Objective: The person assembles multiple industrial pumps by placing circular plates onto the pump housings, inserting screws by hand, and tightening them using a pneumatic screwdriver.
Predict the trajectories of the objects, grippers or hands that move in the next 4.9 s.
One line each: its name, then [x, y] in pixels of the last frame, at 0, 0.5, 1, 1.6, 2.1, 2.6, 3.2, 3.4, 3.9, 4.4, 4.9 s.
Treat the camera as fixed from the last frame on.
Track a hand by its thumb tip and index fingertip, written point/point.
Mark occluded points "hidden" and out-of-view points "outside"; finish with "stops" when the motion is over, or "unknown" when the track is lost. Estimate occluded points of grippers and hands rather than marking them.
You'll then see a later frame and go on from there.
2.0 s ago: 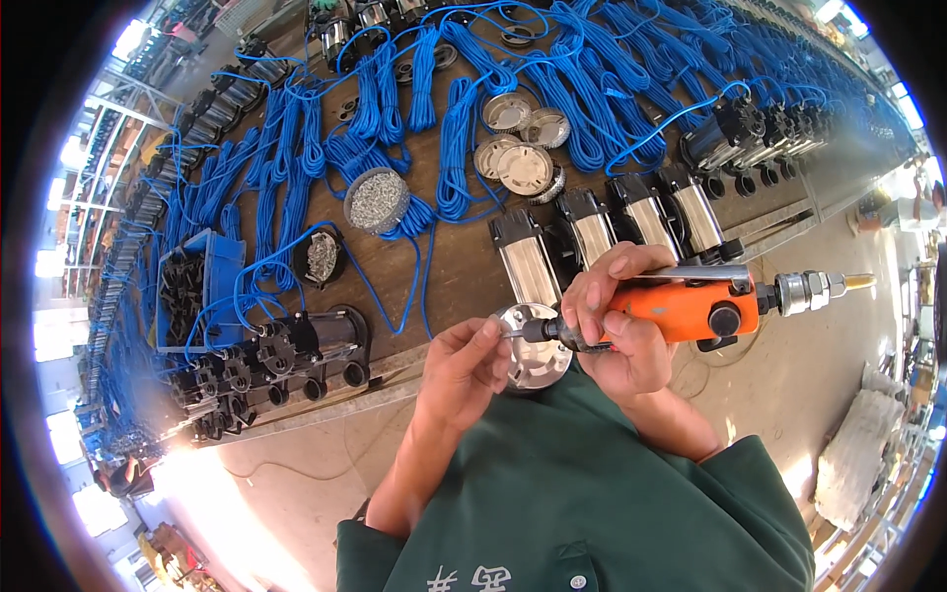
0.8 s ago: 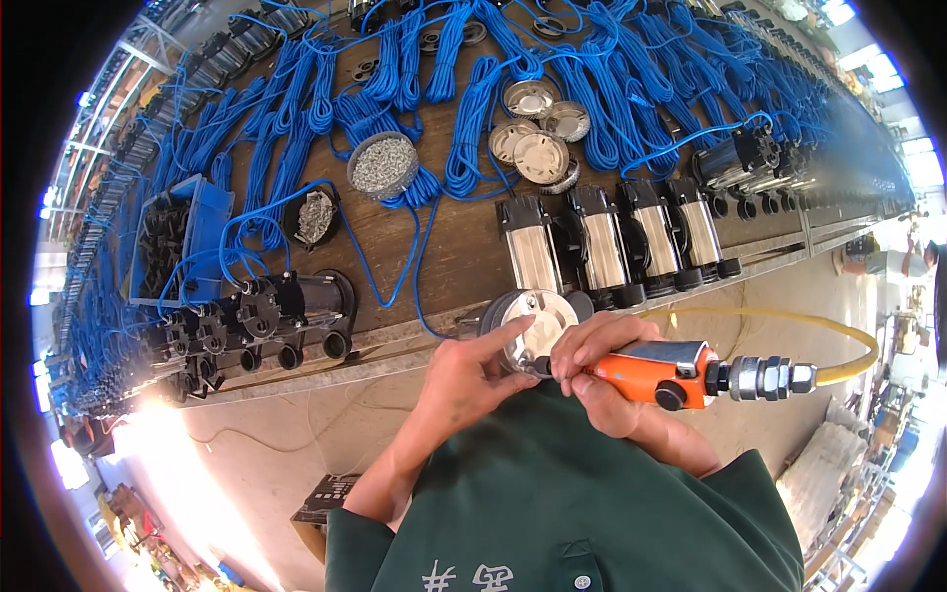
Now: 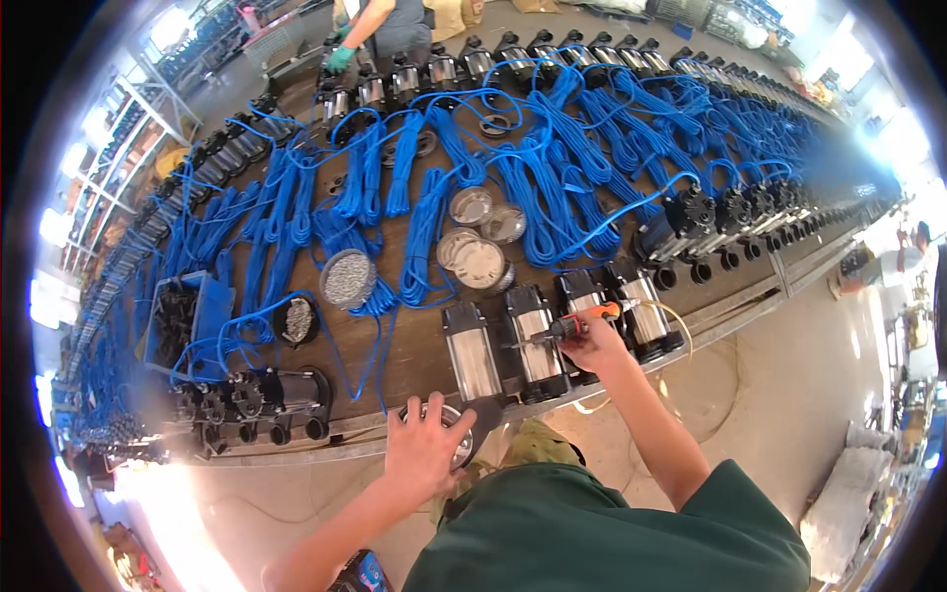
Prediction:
steel and black pump with strainer base: [444, 432] [359, 444] [348, 401] [335, 383] [320, 382] stops
steel and black pump: [472, 355] [472, 355] [472, 355] [470, 357] [435, 394] [499, 423] [506, 410] [503, 422] [502, 421] [502, 421] [516, 420]
black circular cover plate: hidden hidden hidden hidden hidden hidden hidden hidden [472, 331] [432, 402] [502, 422]
blue pump power cable: [423, 237] [423, 237] [423, 237] [423, 237] [423, 237] [388, 314] [410, 332] [397, 319] stops
left hand: [457, 468]/[468, 413] [397, 505]/[349, 466] [398, 431]/[393, 428] [365, 416]/[339, 415] [389, 405]/[411, 407] [389, 381]/[402, 389] [430, 402]/[431, 402] [446, 365]/[442, 367] [466, 317]/[471, 326] [451, 438]/[439, 397] [525, 450]/[501, 420]
right hand: [577, 314]/[572, 319] [407, 380]/[386, 395] [341, 428]/[347, 376] [472, 417]/[480, 386] [446, 447]/[450, 423] [575, 377]/[557, 389] [565, 373]/[553, 385] [563, 384]/[551, 395] [582, 382]/[589, 367] [579, 305]/[572, 314] [575, 304]/[568, 309]

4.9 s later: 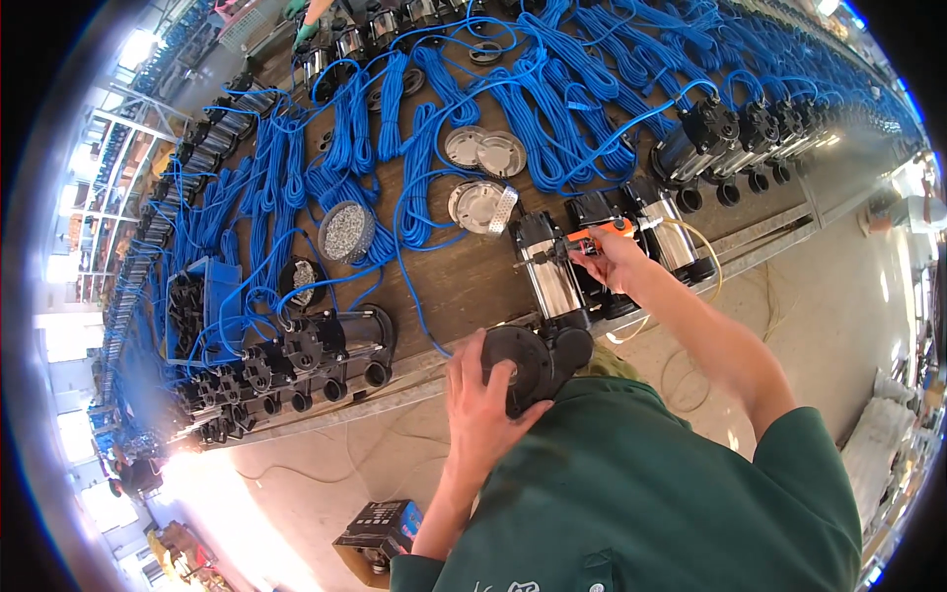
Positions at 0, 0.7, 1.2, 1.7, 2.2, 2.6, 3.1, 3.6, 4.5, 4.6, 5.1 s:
orange pneumatic screwdriver: [599, 235] [600, 234] [609, 232] [746, 274] [778, 331] [793, 329] [762, 328] [666, 320] [595, 302] [592, 303] [550, 331]
steel and black pump: [530, 367] [526, 368] [518, 371] [518, 369] [518, 369] [518, 369] [518, 369] [518, 369] [518, 369] [518, 369] [507, 373]
left hand: [541, 400]/[511, 368] [542, 397]/[514, 368] [531, 392]/[494, 361] [353, 217]/[346, 216] [326, 236]/[331, 234] [323, 232]/[329, 229] [434, 264]/[449, 267] [465, 319]/[479, 325] [491, 321]/[489, 326] [477, 332]/[475, 333] [500, 386]/[491, 398]
right hand: [593, 230]/[586, 237] [592, 226]/[591, 240] [598, 223]/[599, 235] [753, 266]/[727, 246] [786, 316]/[779, 280] [782, 309]/[784, 274] [695, 292]/[712, 233] [602, 308]/[600, 244] [540, 310]/[536, 278] [536, 310]/[533, 279] [504, 340]/[497, 315]

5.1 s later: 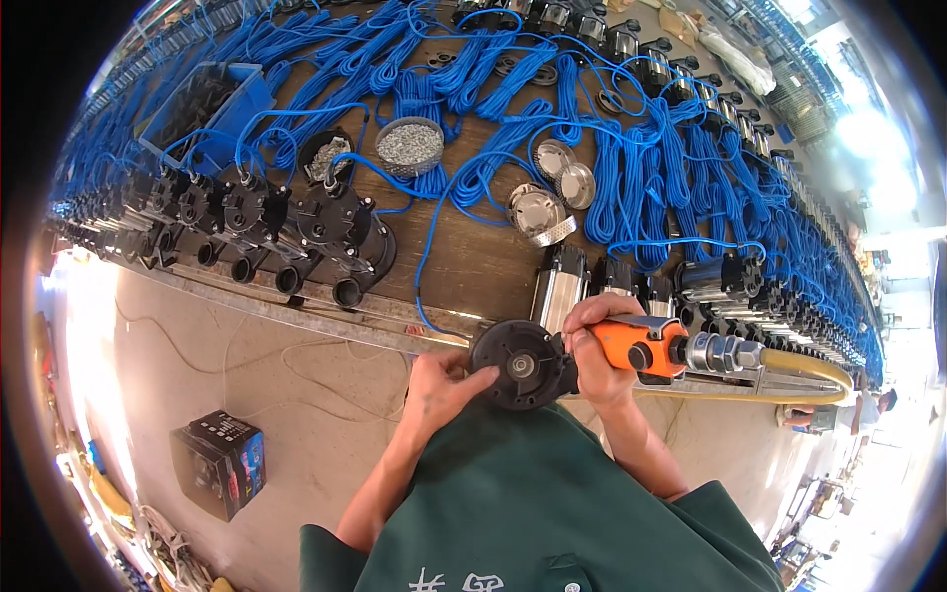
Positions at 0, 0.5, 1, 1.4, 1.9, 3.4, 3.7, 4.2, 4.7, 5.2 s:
orange pneumatic screwdriver: [636, 346] [650, 359] [643, 383] [626, 397] [580, 416] [652, 390] [665, 373] [641, 329] [614, 327] [705, 352]
left hand: [492, 372]/[471, 378] [437, 358]/[449, 345] [459, 368]/[475, 368] [486, 387]/[498, 388] [506, 403]/[503, 377] [459, 373]/[464, 364] [478, 367]/[489, 371] [511, 307]/[517, 324] [462, 303]/[469, 292] [478, 311]/[498, 330]
right hand: [573, 333]/[589, 309] [586, 348]/[603, 318] [567, 381]/[591, 346] [551, 403]/[560, 381] [515, 412]/[516, 398] [574, 387]/[590, 350] [588, 371]/[616, 332] [579, 321]/[596, 291] [547, 327]/[554, 297] [634, 346]/[657, 300]

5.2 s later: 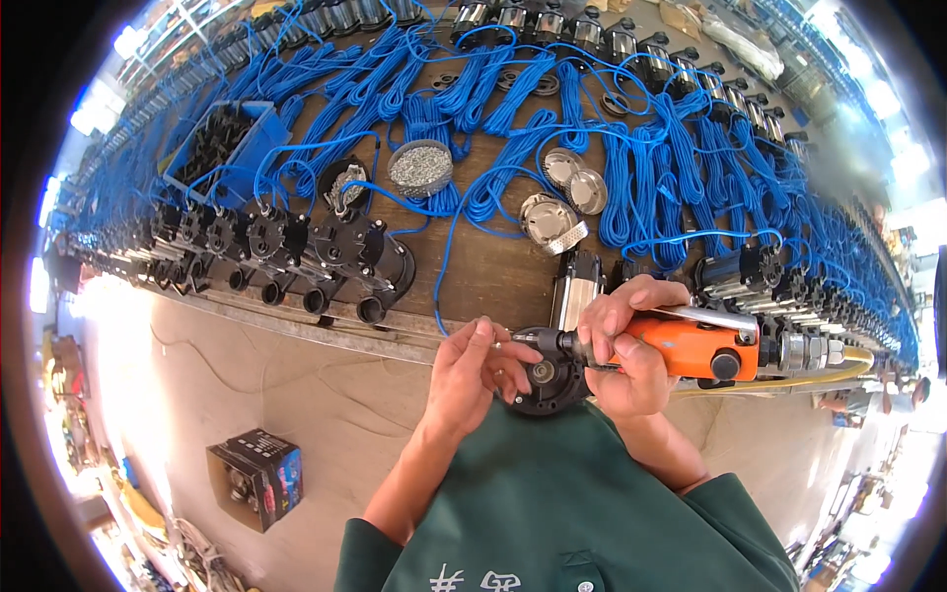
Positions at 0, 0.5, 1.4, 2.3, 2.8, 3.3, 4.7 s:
orange pneumatic screwdriver: [695, 345] [700, 355] [719, 348] [629, 458] [688, 420] [675, 422] [658, 388]
left hand: [482, 320]/[503, 337] [511, 322]/[525, 337] [527, 341]/[529, 347] [446, 352]/[453, 341] [503, 322]/[511, 316] [508, 326]/[512, 323] [539, 385]/[531, 362]
right hand: [621, 344]/[640, 295] [624, 347]/[655, 314] [645, 350]/[674, 314] [577, 433]/[580, 425] [641, 411]/[656, 394] [625, 410]/[634, 394] [593, 381]/[605, 363]

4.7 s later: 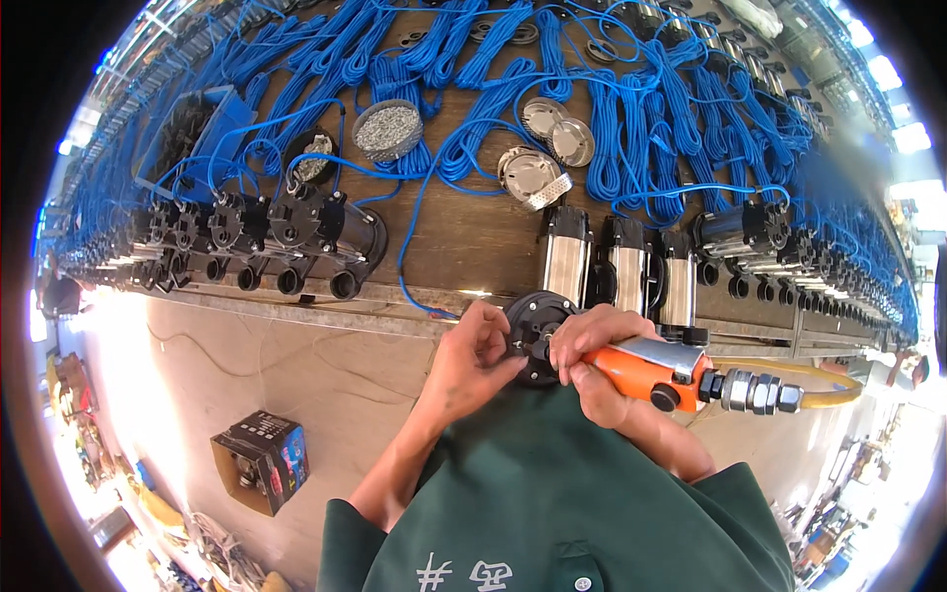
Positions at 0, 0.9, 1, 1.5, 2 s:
orange pneumatic screwdriver: [648, 371] [703, 370] [704, 370] [727, 376] [693, 361]
steel and black pump: [536, 337] [546, 337] [546, 337] [549, 329] [573, 334]
black circular cover plate: [539, 339] [546, 338] [546, 338] [554, 328] [569, 336]
left hand: [519, 359]/[509, 334] [496, 328]/[504, 304] [502, 328]/[511, 306] [573, 367]/[582, 333] [576, 346]/[583, 309]
right hand: [573, 362]/[586, 342] [627, 358]/[660, 325] [628, 358]/[660, 325] [675, 356]/[698, 331] [646, 345]/[668, 324]

